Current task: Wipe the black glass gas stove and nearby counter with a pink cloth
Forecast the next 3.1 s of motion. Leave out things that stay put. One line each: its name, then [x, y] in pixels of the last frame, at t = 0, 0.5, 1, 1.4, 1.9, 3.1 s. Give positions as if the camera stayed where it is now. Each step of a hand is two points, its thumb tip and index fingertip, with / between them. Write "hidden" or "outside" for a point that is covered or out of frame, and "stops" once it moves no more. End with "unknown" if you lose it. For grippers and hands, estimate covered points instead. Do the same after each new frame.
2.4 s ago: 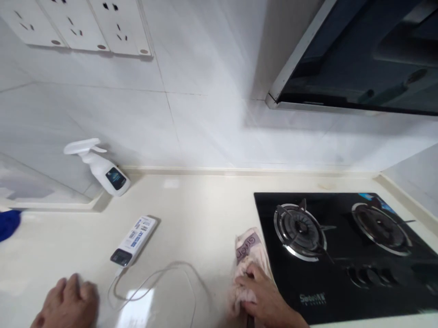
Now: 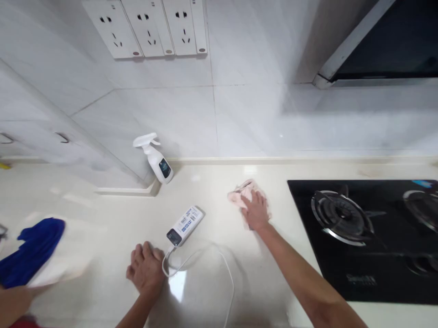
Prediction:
pink cloth: [247, 200] [250, 287] [307, 296] [297, 249] [276, 193] [187, 307]
white power bank with cable: [185, 225] [185, 225] [185, 225] [185, 226] [187, 224] [149, 272]
left hand: [153, 248]/[147, 243] [156, 250]/[153, 243] [155, 248]/[154, 243] [176, 237]/[169, 230] [187, 232]/[181, 219] [151, 280]/[141, 266]
right hand: [244, 209]/[243, 197] [253, 325]/[244, 297] [297, 302]/[303, 284] [287, 252]/[290, 237] [265, 191]/[273, 184] outside/[165, 327]

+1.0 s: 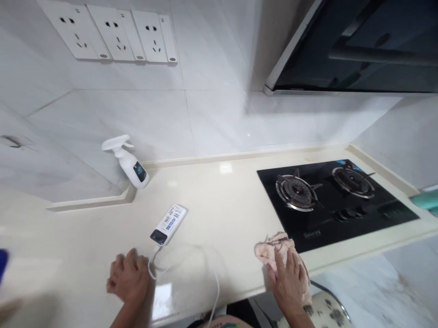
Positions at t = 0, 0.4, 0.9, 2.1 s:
pink cloth: [281, 258] [270, 225] [250, 183] [180, 298]
white power bank with cable: [168, 224] [169, 226] [172, 225] [136, 277]
left hand: [139, 253]/[137, 250] [161, 238]/[152, 234] [173, 232]/[164, 221] [139, 284]/[125, 274]
right hand: [274, 265]/[278, 250] [263, 229]/[264, 216] [241, 182]/[247, 176] outside/[160, 322]

